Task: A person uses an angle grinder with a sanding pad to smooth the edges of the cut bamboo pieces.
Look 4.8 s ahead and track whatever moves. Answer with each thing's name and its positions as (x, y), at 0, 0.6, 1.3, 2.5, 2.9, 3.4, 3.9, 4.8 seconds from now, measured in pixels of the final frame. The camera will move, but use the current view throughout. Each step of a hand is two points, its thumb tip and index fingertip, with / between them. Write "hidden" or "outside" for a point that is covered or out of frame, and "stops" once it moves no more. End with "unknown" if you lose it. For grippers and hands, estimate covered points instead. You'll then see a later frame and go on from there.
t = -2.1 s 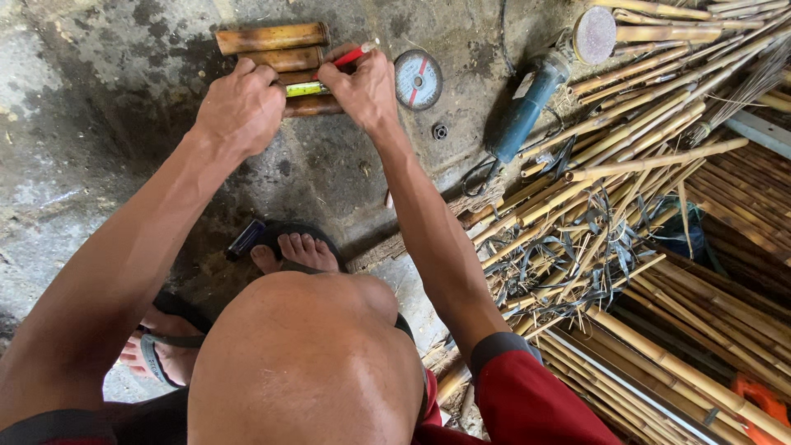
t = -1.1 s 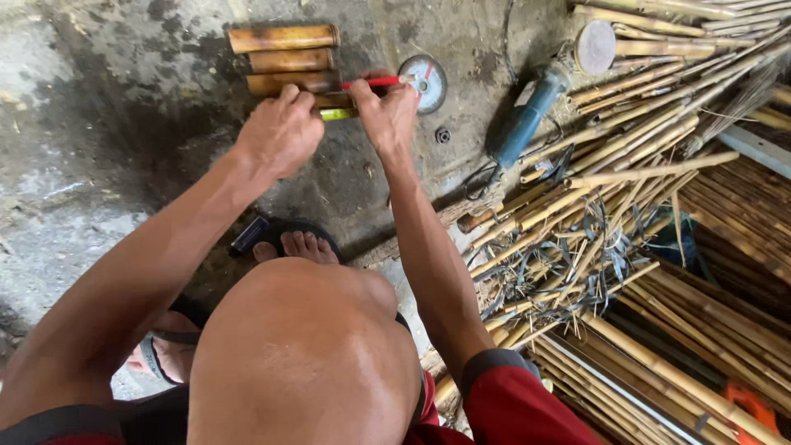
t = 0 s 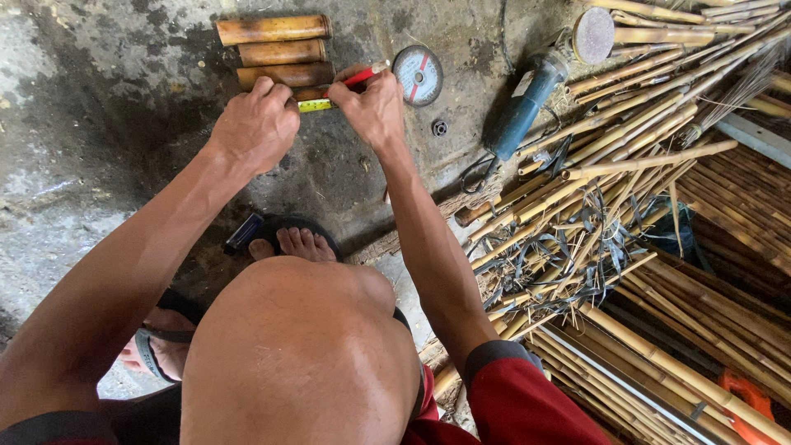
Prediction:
tape measure: (311, 106) (311, 106) hidden hidden hidden (471, 322) stops
red pencil: (358, 77) (355, 79) (398, 180) (431, 119) (427, 183) (420, 283) stops
blue angle grinder: (526, 103) (526, 103) (526, 103) (526, 103) (526, 103) (526, 103) (505, 112) (385, 181)
round sanding pad: (595, 35) (595, 35) (595, 35) (595, 35) (595, 35) (595, 35) (565, 43) (402, 105)
left hand: (284, 119)/(283, 118) (291, 119)/(287, 111) (366, 200)/(366, 184) (371, 125)/(364, 125) (399, 220)/(402, 217) (424, 229)/(428, 206) (393, 155)/(367, 133) (395, 134)/(350, 116)
right hand: (335, 89)/(335, 92) (335, 85)/(335, 86) (383, 195)/(396, 195) (417, 108)/(404, 118) (392, 208)/(394, 205) (453, 194)/(461, 190) (467, 122)/(505, 118) (399, 96)/(426, 99)

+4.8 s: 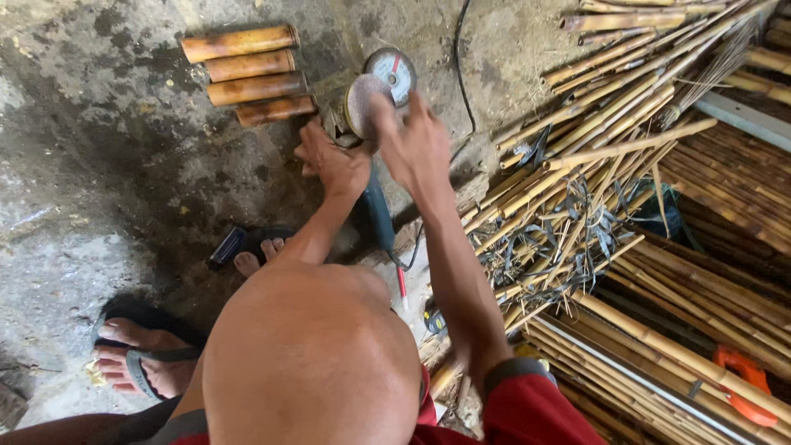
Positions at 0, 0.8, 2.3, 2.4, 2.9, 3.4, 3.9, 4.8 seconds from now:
blue angle grinder: (363, 183) (361, 189) (365, 183) (366, 181) (364, 184) (366, 191) (368, 207) (364, 188)
round sanding pad: (368, 105) (337, 106) (486, 152) stops
thin cutting disc: (392, 75) (392, 75) (392, 75) (392, 75) (390, 75) (353, 107) (348, 110) (354, 113)
left hand: (370, 135)/(323, 120) (341, 138)/(334, 133) (373, 139)/(323, 124) (373, 137)/(323, 124) (374, 137)/(322, 129) (362, 123)/(316, 120) (330, 133)/(301, 115) (379, 149)/(320, 127)
right hand: (362, 96)/(394, 97) (324, 126)/(325, 129) (474, 113)/(485, 125) (480, 93)/(474, 84) (398, 59)/(419, 43) (358, 140)/(362, 136) (334, 144)/(342, 148) (410, 125)/(417, 98)

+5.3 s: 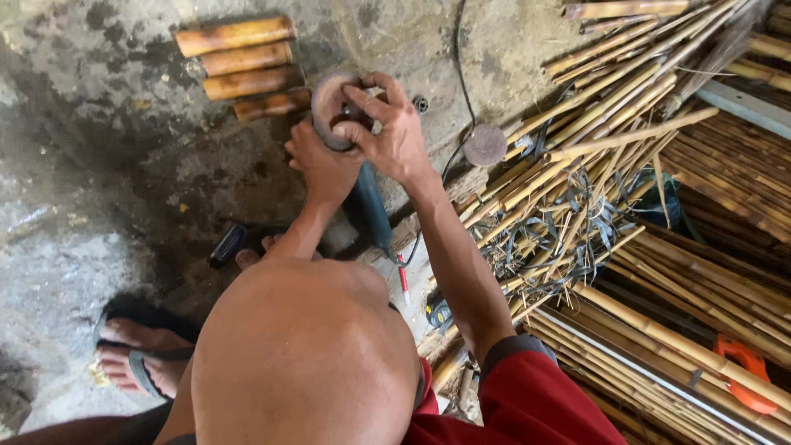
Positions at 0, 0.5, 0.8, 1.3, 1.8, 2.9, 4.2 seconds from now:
metal lock nut: (420, 104) (423, 107) (430, 67) (350, 114) hidden hidden hidden
left hand: (358, 141)/(326, 133) (375, 139)/(320, 121) (374, 144)/(321, 122) (369, 144)/(321, 132) (374, 143)/(318, 128) (371, 145)/(315, 126) (358, 141)/(320, 128)
right hand: (337, 124)/(347, 89) (427, 107)/(417, 102) (426, 73)/(439, 50) (349, 116)/(342, 103) (335, 104)/(365, 121) (343, 110)/(363, 119) (338, 114)/(338, 115)

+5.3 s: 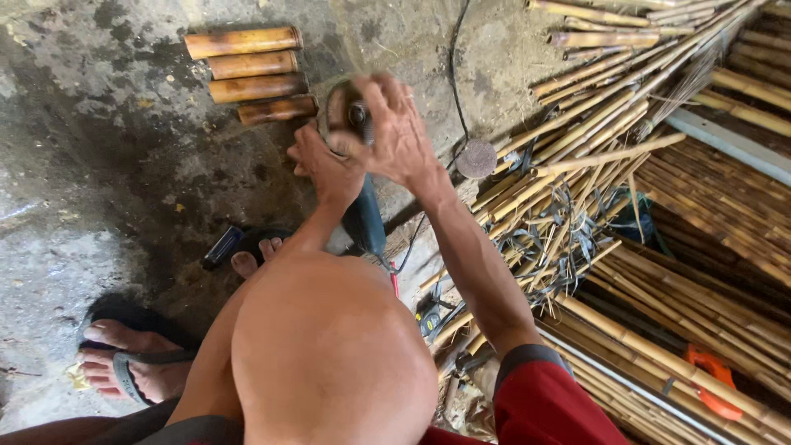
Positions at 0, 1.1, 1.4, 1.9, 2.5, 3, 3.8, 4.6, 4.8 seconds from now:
blue angle grinder: (360, 195) (359, 187) (356, 196) (360, 195) (366, 183) stops
metal lock nut: (357, 114) (342, 123) (347, 120) (349, 118) stops
weathered wooden plank: (405, 232) (405, 232) (405, 232) (453, 197) (578, 209) (345, 226) (328, 205) (312, 185) (320, 196)
long golden bamboo piece: (242, 42) (242, 42) (242, 42) (242, 42) (242, 42) (242, 42) (248, 44) (210, 84) (150, 74)
short golden bamboo piece: (252, 64) (252, 64) (252, 64) (252, 64) (252, 64) (252, 64) (267, 67) (173, 85) (146, 91)
brown bamboo piece: (258, 88) (258, 88) (258, 88) (258, 88) (258, 88) (258, 88) (273, 90) (222, 106) (152, 101)
dark reddish bamboo piece: (277, 110) (277, 110) (277, 110) (277, 110) (277, 110) (277, 110) (280, 108) (226, 120) (155, 115)
left hand: (347, 143)/(327, 135) (365, 165)/(326, 136) (365, 163)/(331, 130) (378, 186)/(318, 141) (383, 178)/(318, 135) (346, 188)/(333, 202) (284, 138)/(244, 25) (206, 133)/(190, 78) (127, 129)/(113, 70)
right hand: (335, 138)/(351, 80) (338, 205)/(356, 175) (455, 183)/(475, 179) (429, 205)/(478, 197) (589, 207)/(661, 184) (353, 237)/(357, 216) (330, 245)/(342, 207) (328, 238)/(337, 225) (337, 255)/(346, 230)

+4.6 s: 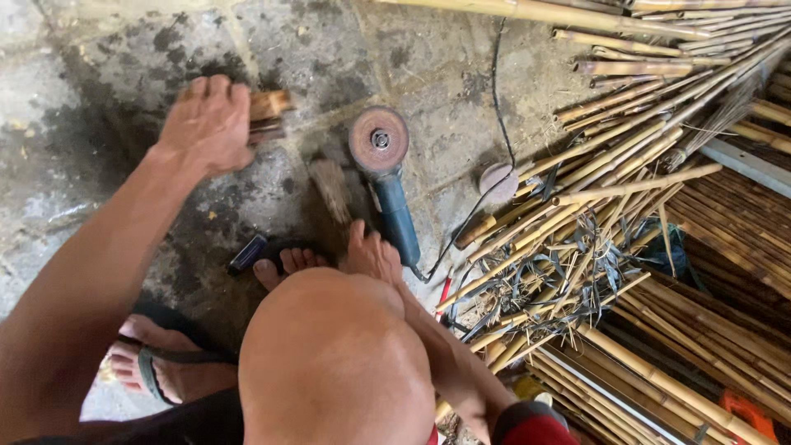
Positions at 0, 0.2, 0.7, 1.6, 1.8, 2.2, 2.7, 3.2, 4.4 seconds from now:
blue angle grinder: (391, 198) (391, 198) (391, 198) (390, 188) (390, 184) (410, 173) (400, 167) (376, 157) (375, 155)
thin cutting disc: (378, 138) (378, 138) (378, 138) (374, 122) (374, 113) (393, 116) (392, 99) (345, 96) (342, 95)
metal lock nut: (379, 138) (379, 138) (379, 138) (375, 121) (373, 110) (389, 117) (389, 102) (340, 99) (338, 97)
weathered wooden plank: (337, 200) (344, 211) (319, 115) (325, 133) stops
long golden bamboo piece: (253, 104) (203, 94) (142, 97) (111, 287) stops
short golden bamboo piece: (220, 104) (197, 108) (136, 119) (306, 111) (311, 108) (312, 115) (320, 106) stops
brown bamboo piece: (262, 124) (201, 117) (159, 134) hidden hidden hidden hidden hidden hidden
dark reddish bamboo piece: (265, 136) (204, 129) (118, 189) (133, 252) stops
left hand: (246, 147)/(237, 98) (178, 141)/(172, 90) (150, 138)/(118, 113) (311, 129)/(304, 103) (306, 129)/(296, 100) (311, 136)/(299, 105) (311, 117)/(307, 94) (295, 136)/(307, 101) (314, 145)/(307, 96)
right hand: (349, 251)/(359, 240) (357, 268)/(367, 244) (327, 199)/(335, 184) (378, 202)/(376, 187) (385, 190)/(377, 196) (395, 196)/(397, 186) (426, 150)/(389, 157) (356, 161)/(362, 158) (352, 157)/(364, 151)

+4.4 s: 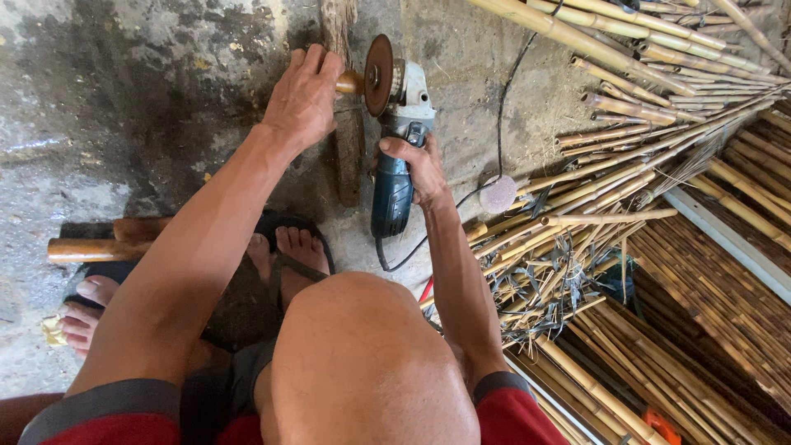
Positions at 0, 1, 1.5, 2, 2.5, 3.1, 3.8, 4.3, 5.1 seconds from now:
thin cutting disc: (378, 75) (378, 68) (375, 74) (376, 75) (390, 83) (382, 80) (379, 80) (377, 83) (392, 85)
metal lock nut: (373, 77) (372, 69) (369, 75) (370, 76) (385, 84) (378, 81) (373, 81) (371, 85) (386, 86)
left hand: (333, 122)/(339, 68) (336, 122)/(339, 55) (338, 119)/(341, 55) (336, 122)/(339, 70) (328, 96)/(344, 71) (330, 104)/(348, 70) (332, 100)/(347, 75) (331, 101)/(347, 73) (331, 83)/(354, 54)

